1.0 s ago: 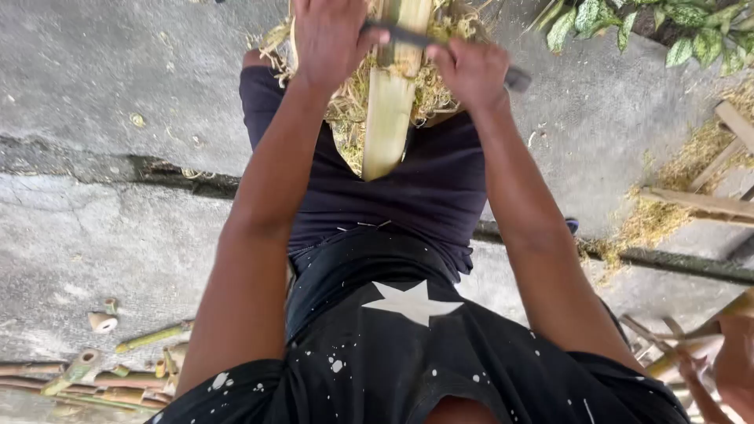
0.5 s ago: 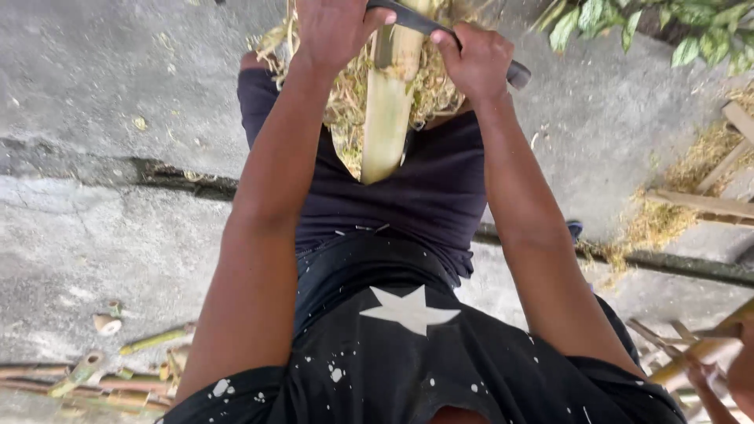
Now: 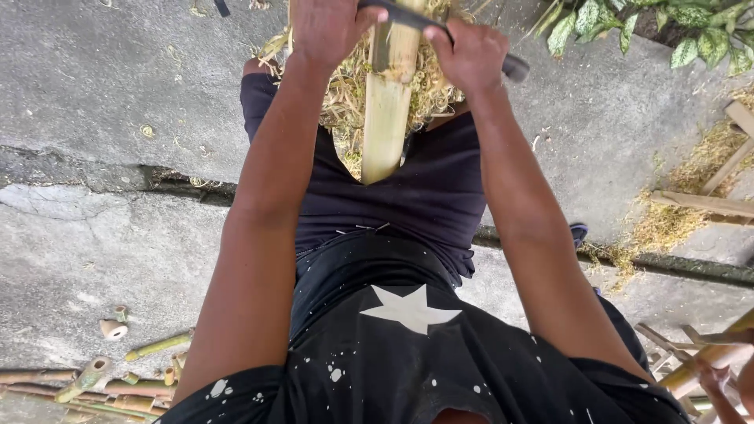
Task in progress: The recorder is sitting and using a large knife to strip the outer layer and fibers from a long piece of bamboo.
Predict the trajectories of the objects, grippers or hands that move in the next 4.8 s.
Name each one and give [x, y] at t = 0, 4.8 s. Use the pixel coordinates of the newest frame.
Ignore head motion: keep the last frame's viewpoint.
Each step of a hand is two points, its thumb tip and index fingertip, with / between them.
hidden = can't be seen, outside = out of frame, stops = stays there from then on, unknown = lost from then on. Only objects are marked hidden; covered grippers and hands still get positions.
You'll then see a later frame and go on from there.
large knife with dark blade: [412, 19] outside
left hand: [386, 25]/[353, 12] outside
right hand: [423, 37]/[448, 53] outside/[445, 1]

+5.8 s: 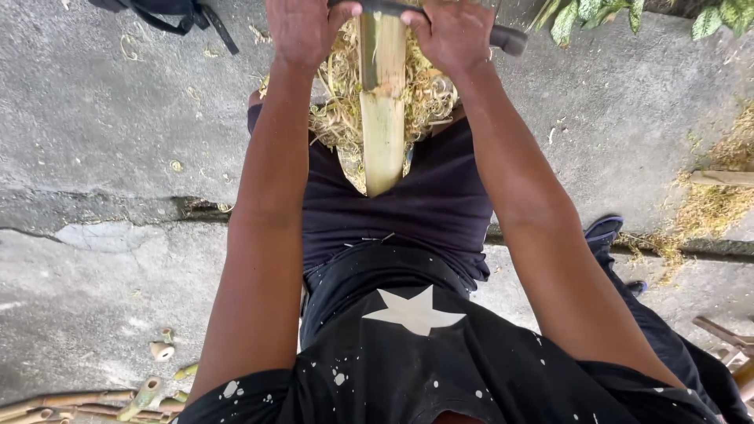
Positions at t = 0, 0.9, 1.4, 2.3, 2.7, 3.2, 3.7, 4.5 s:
large knife with dark blade: [395, 8] [398, 92] [405, 93] [386, 81] [385, 41] [384, 12] [370, 4] [383, 78]
left hand: [365, 7]/outside [370, 96]/[349, 72] [376, 100]/[350, 56] [349, 24]/[323, 63] outside/[303, 19] outside/[300, 10] outside/[288, 9] [315, 38]/[313, 64]
right hand: [405, 14]/[429, 20] [421, 101]/[438, 100] [431, 106]/[449, 101] [439, 100]/[453, 87] [453, 46]/[466, 45] [456, 17]/[470, 13] [447, 16]/[459, 9] [446, 81]/[458, 80]

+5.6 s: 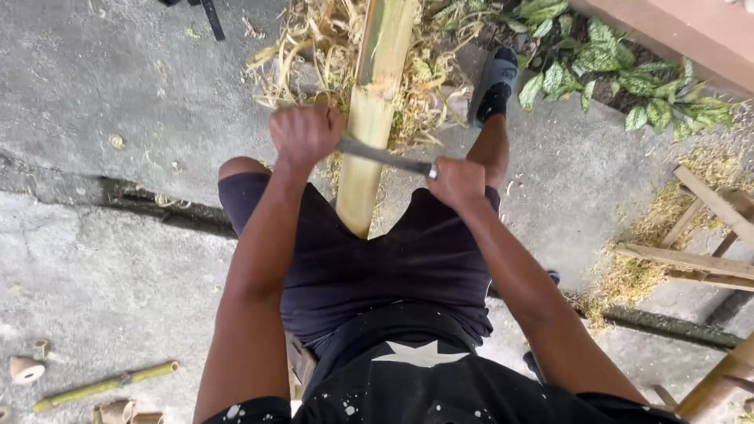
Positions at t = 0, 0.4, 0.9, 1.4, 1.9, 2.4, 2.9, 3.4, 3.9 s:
large knife with dark blade: [379, 155] [378, 139] [380, 136] [380, 81] [379, 86] [381, 88] [372, 98] [381, 131] [381, 158]
left hand: [327, 102]/[320, 123] [319, 94]/[313, 114] [324, 89]/[317, 106] [312, 39]/[306, 57] [313, 38]/[306, 67] [320, 45]/[309, 61] [312, 48]/[297, 58] [318, 92]/[315, 105] [322, 113]/[318, 134]
right hand: [432, 168]/[441, 168] [431, 164]/[440, 161] [440, 146]/[449, 145] [443, 98]/[452, 98] [443, 103]/[454, 101] [442, 114]/[460, 104] [432, 113]/[448, 119] [442, 142]/[450, 145] [435, 166]/[444, 160]

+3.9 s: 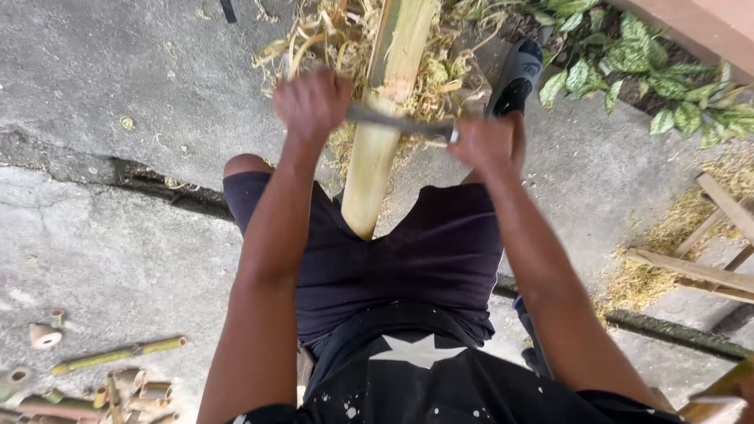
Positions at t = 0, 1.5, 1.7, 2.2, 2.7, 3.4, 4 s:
large knife with dark blade: [394, 122] [399, 22] [395, 31] [393, 148] [392, 166] [388, 132] [386, 155]
left hand: [333, 65]/[327, 90] outside outside [339, 88]/[333, 115] [340, 102]/[334, 127] [334, 67]/[329, 91] [332, 93]/[326, 116]
right hand: [450, 136]/[460, 130] [473, 49]/[483, 50] [465, 57]/[475, 56] [439, 164]/[454, 164] [440, 179]/[447, 181] [446, 151]/[454, 153] [444, 163]/[451, 167]

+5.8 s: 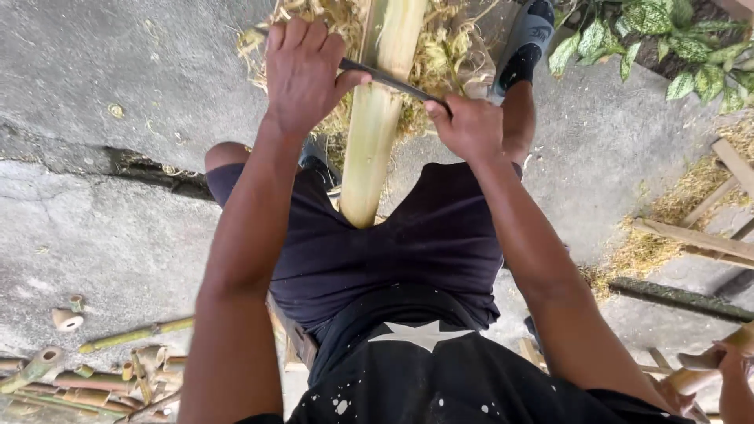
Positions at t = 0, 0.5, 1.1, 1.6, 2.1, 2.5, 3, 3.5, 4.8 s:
large knife with dark blade: [391, 81] [402, 78] [396, 39] [401, 13] [400, 19] [398, 26] [397, 66] [390, 91] [384, 99]
left hand: [368, 69]/[336, 44] [397, 57]/[350, 34] unknown
right hand: [427, 93]/[450, 102] [423, 101]/[436, 115] [421, 62]/[434, 82] [421, 48]/[439, 70] [425, 54]/[441, 71] [423, 62]/[446, 82] [427, 86]/[447, 91] [438, 106]/[448, 108] [424, 131]/[434, 126]

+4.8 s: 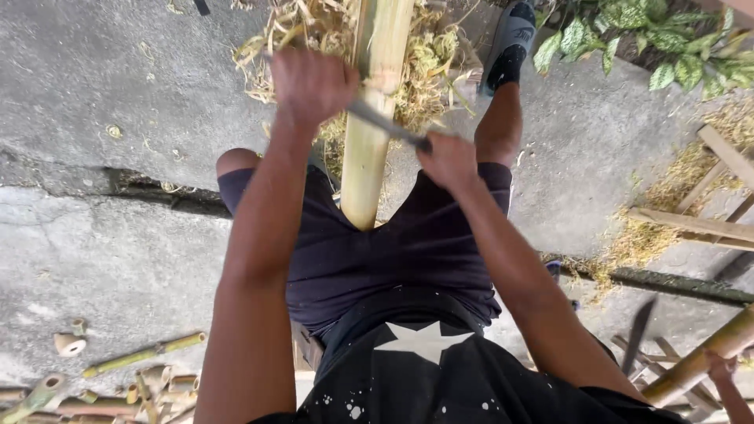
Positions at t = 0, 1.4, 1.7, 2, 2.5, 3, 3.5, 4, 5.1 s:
large knife with dark blade: [379, 120] [392, 39] [381, 49] [379, 169] [378, 114] [370, 73] [380, 119] [379, 119] [374, 47]
right hand: [419, 148]/[429, 143] [439, 85]/[449, 82] [435, 65]/[449, 73] [421, 188]/[431, 183] [423, 138]/[432, 137] [419, 107]/[429, 108] [430, 138]/[440, 135] [431, 140]/[439, 137] [433, 68]/[444, 70]

